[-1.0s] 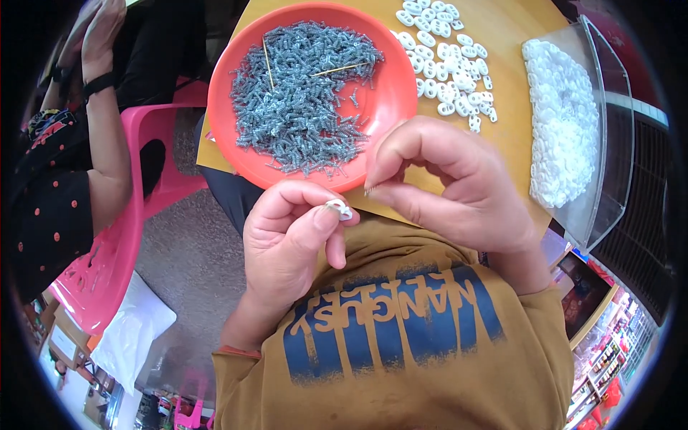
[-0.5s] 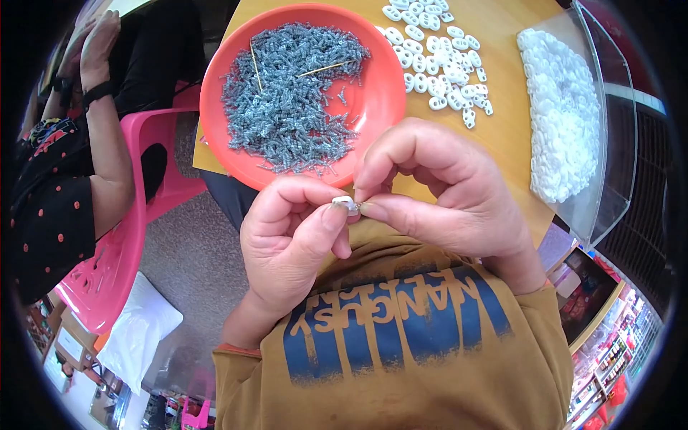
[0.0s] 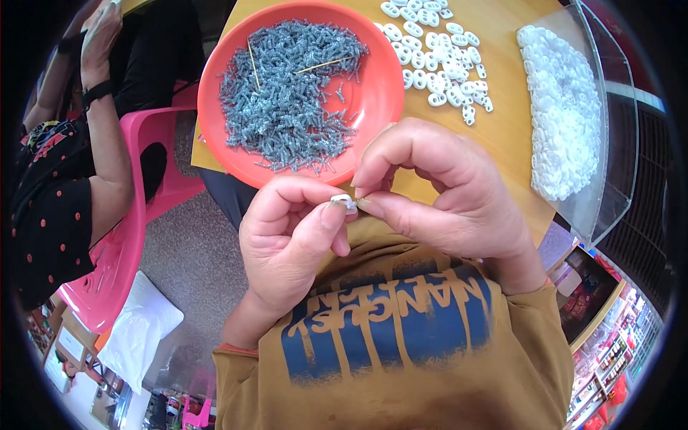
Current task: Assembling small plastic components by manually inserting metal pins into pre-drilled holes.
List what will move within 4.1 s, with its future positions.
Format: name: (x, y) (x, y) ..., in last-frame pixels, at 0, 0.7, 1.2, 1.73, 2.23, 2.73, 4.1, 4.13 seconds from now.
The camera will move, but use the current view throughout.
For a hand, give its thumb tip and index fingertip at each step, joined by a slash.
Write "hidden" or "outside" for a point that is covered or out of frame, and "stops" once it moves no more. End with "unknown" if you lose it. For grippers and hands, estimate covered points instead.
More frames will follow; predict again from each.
white plastic cord-lock plunger: (344, 201) (346, 200) (344, 189) (347, 181) (347, 170) (361, 170) (415, 184) (416, 185)
small metal spring: (358, 202) (357, 203) (361, 189) (357, 184) (358, 173) (372, 170) (430, 187) (432, 188)
white oval plastic shell with two holes: hidden hidden hidden hidden (454, 149) (454, 149) (449, 174) (453, 173)
right hand: (376, 205)/(371, 188) (377, 202)/(376, 198) (379, 211)/(369, 175) (368, 189)/(367, 179) (378, 175)/(376, 169) (466, 157)/(469, 138) (453, 189)/(443, 163) (459, 189)/(448, 164)

